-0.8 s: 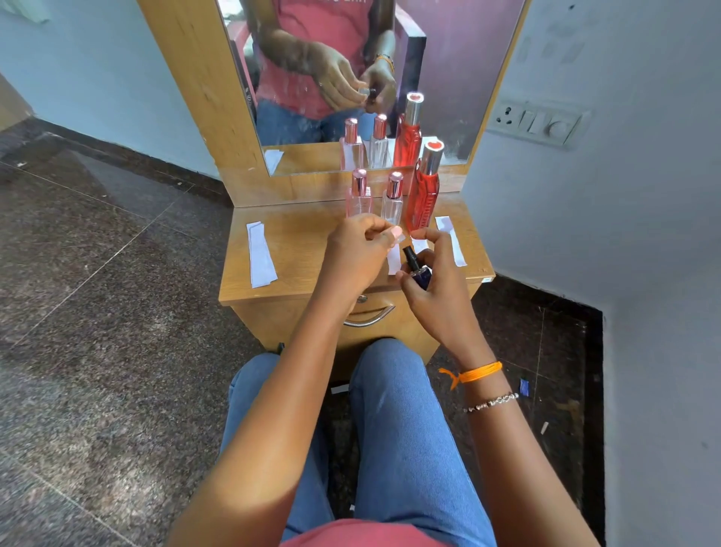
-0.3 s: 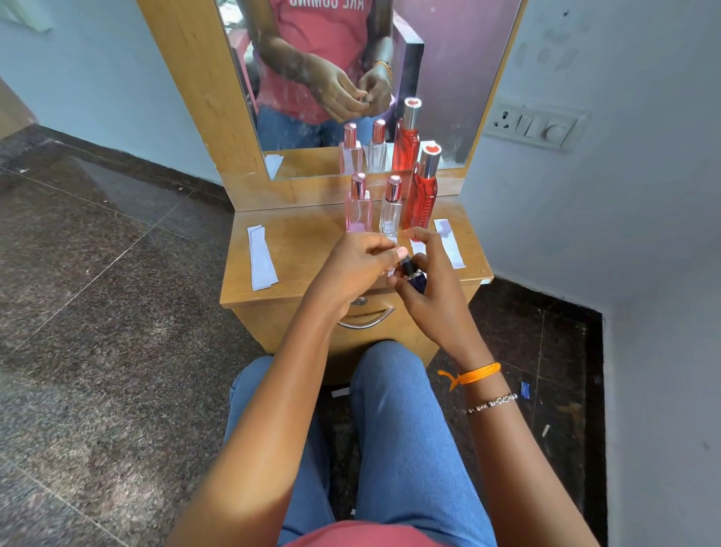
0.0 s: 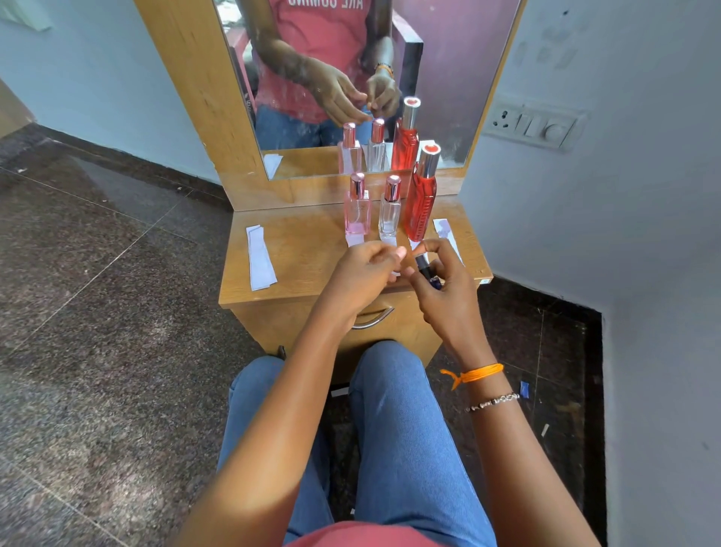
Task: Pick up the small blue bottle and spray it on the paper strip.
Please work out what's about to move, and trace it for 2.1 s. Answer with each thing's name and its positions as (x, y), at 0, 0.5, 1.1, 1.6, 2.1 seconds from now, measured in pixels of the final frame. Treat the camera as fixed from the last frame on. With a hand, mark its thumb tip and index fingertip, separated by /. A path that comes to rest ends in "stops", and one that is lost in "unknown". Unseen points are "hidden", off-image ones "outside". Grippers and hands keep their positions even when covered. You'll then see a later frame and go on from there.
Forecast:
small blue spray bottle: (429, 274) (468, 245) (449, 208) stops
left hand: (403, 245)/(408, 252) (409, 253)/(415, 250) (427, 263)/(432, 245) (446, 272)/(450, 248) (436, 271)/(438, 250)
right hand: (407, 267)/(411, 254) (461, 248)/(476, 208) (453, 214)/(458, 187) (452, 213)/(458, 187) (457, 218)/(466, 189)

